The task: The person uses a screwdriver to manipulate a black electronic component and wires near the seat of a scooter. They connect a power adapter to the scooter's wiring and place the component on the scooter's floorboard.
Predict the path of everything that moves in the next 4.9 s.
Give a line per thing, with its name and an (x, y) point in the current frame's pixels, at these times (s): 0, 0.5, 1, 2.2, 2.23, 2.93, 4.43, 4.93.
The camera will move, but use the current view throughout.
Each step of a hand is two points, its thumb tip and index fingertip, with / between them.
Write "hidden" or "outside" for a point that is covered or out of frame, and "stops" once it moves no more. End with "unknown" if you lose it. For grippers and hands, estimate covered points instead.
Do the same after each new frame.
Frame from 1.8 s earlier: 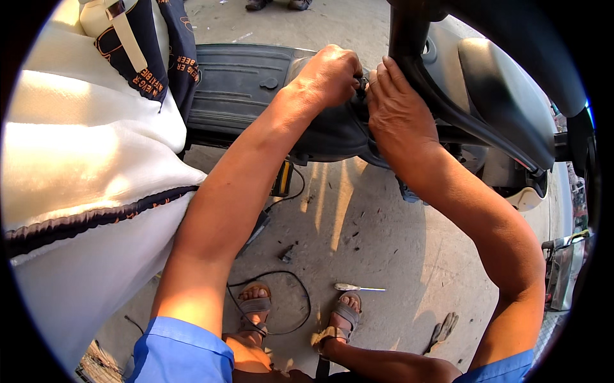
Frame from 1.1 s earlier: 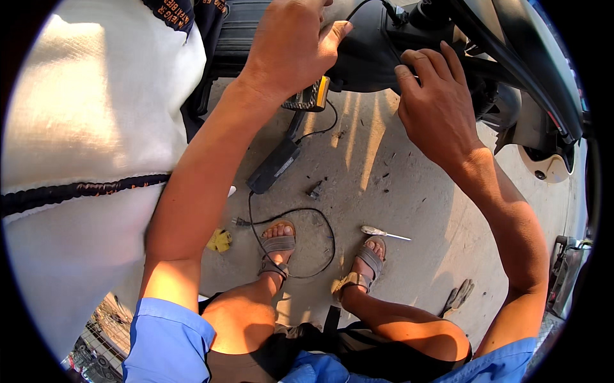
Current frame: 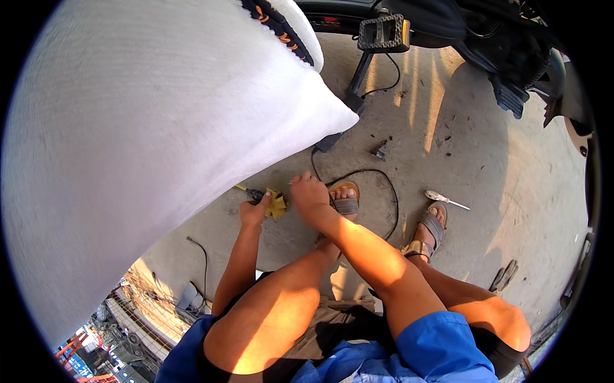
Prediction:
black power adapter with cables: (333, 137) (333, 137) (333, 137) (333, 137) (333, 137) (333, 137) (400, 137) (408, 157)
yellow extension cord socket: (274, 204) (276, 203) (272, 195) (262, 196) (262, 195) (269, 194) (268, 201) (268, 201)
left hand: (270, 192)/(265, 203) (278, 195)/(270, 201) (265, 189)/(267, 190) (259, 193)/(256, 189) (259, 193)/(255, 189) (267, 194)/(260, 193) (394, 171)/(398, 148) (448, 158)/(455, 120)
right hand: (299, 188)/(302, 183) (308, 198)/(305, 192) (305, 197)/(302, 193) (289, 196)/(283, 191) (289, 196)/(283, 190) (383, 187)/(384, 186) (414, 139)/(406, 144) (440, 162)/(428, 145)

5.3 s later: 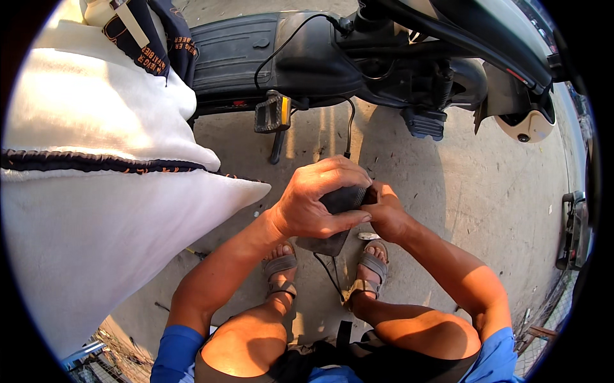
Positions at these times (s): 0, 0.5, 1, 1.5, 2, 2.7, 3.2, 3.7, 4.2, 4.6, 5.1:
black power adapter with cables: (334, 213) (333, 211) (332, 206) (332, 199) (331, 204) (314, 247) (274, 280) (249, 209) (270, 207) (283, 183) (260, 122)
left hand: (363, 216)/(367, 184) (367, 215)/(369, 181) (363, 213)/(362, 177) (319, 201)/(305, 167) (323, 230)/(316, 195) (311, 277)/(314, 237) (279, 325)/(281, 273) (240, 292)/(250, 231) (255, 287)/(257, 227) (253, 283)/(260, 267) (245, 293)/(252, 288)
right hand: (354, 214)/(344, 192) (355, 211)/(344, 189) (355, 211)/(342, 188) (358, 207)/(343, 182) (358, 219)/(342, 187) (335, 254)/(326, 230) (293, 300)/(273, 260) (275, 287)/(286, 234) (294, 289)/(289, 246) (305, 265)/(305, 226) (281, 187)/(276, 175)

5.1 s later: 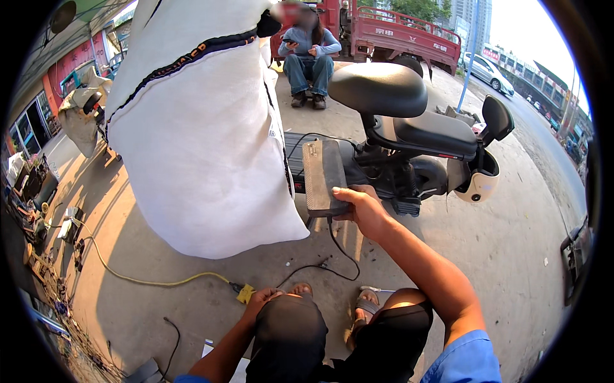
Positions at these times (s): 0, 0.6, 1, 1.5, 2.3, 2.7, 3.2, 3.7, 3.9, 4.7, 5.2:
black power adapter with cables: (325, 178) (310, 135) (310, 132) (312, 125) (304, 131) (306, 131) (308, 131) (311, 131) (310, 131) (314, 132) (317, 130)
left hand: (280, 293)/(284, 295) (272, 310)/(276, 308) (276, 308)/(280, 306) (275, 305)/(279, 303) (271, 314)/(274, 308) (266, 323)/(269, 314) (261, 316)/(267, 315) (258, 313)/(267, 317) (261, 317)/(270, 319) (266, 323)/(269, 322) (270, 316)/(272, 318)
right hand: (336, 189)/(330, 194) (323, 123)/(320, 132) (321, 120)/(319, 128) (322, 116)/(320, 126) (315, 120)/(313, 132) (317, 119)/(314, 133) (318, 120)/(316, 131) (321, 121)/(318, 133) (321, 122)/(318, 133) (327, 124)/(323, 132) (327, 122)/(324, 131)

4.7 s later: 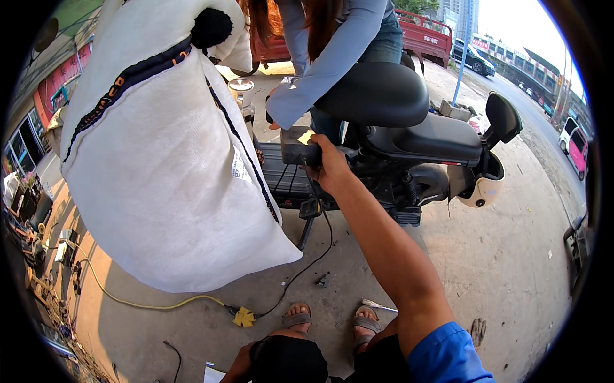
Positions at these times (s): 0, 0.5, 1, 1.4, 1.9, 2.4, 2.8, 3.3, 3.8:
black power adapter with cables: (300, 146) (302, 144) (320, 165) (324, 167) (325, 170) (329, 177) (315, 221) (314, 262) (312, 278)
left hand: (263, 348)/(267, 345) (266, 342)/(269, 344) (245, 332)/(242, 330) (264, 321)/(262, 314) (265, 320)/(263, 316) (275, 308)/(274, 305) (301, 285)/(309, 274) (305, 269)/(311, 263) (302, 287)/(308, 281)
right hand: (314, 136)/(310, 146) (314, 135)/(311, 145) (339, 152)/(338, 161) (342, 151)/(340, 162) (341, 155)/(337, 163) (347, 168)/(342, 176) (338, 230)/(331, 227) (339, 275)/(332, 265) (347, 161)/(348, 152)

